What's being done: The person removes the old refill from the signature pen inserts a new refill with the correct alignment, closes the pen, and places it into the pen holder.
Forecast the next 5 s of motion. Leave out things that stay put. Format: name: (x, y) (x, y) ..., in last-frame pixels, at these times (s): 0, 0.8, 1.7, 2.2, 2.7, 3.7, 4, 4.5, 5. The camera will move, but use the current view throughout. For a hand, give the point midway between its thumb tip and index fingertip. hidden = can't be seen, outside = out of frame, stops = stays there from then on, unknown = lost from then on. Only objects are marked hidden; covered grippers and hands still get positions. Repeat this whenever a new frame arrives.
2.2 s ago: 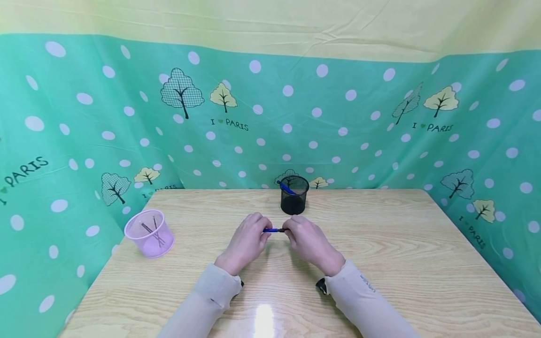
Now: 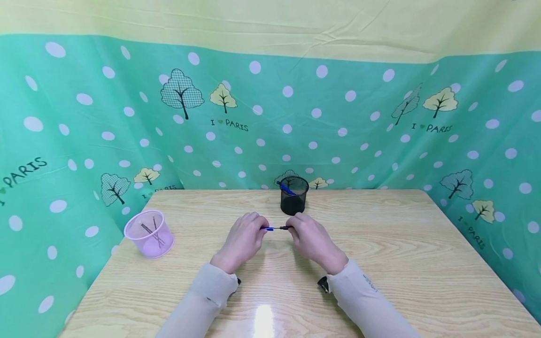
blue pen barrel: (268, 229) (263, 227) (258, 226) (255, 224) stops
left hand: (263, 231) (259, 230) (254, 229) (251, 228) stops

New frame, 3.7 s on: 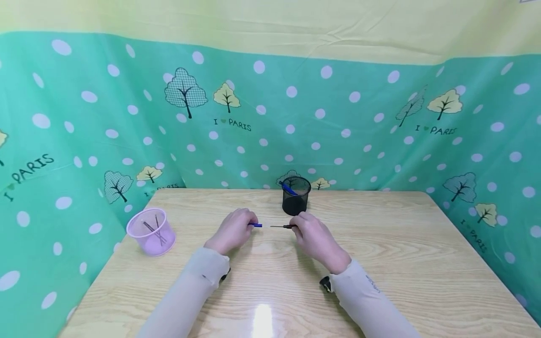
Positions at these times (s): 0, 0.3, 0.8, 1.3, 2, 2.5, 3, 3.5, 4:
blue pen barrel: (256, 225) (256, 227) (256, 228) (256, 228) (255, 227) (255, 229) (254, 228) (253, 229) (239, 233)

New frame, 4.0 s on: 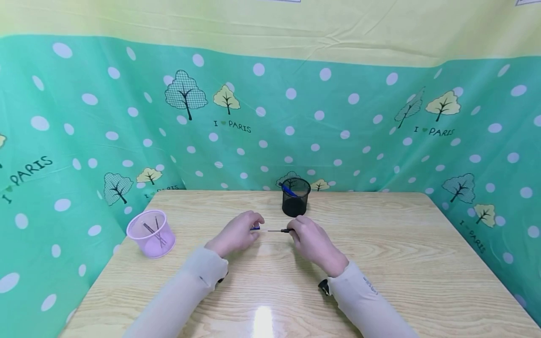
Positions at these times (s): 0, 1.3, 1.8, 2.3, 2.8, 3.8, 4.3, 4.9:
left hand: (258, 231) (267, 234) (267, 233) (266, 234) (267, 235) (267, 237) (269, 239) (272, 240)

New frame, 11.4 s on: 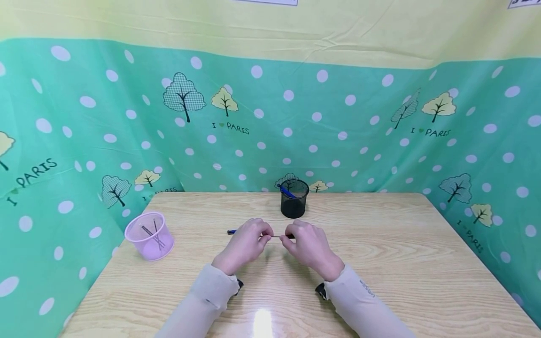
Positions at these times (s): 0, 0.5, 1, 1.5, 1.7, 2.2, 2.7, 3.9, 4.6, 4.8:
thin pen refill: (276, 237) (275, 236) (275, 236) (273, 236) (274, 236) (274, 236) (273, 236) (270, 234) (263, 231) (262, 230)
left hand: (268, 239) (267, 238) (265, 238) (265, 238) (264, 238) (263, 239) (263, 239) (259, 236) (253, 234) (251, 233)

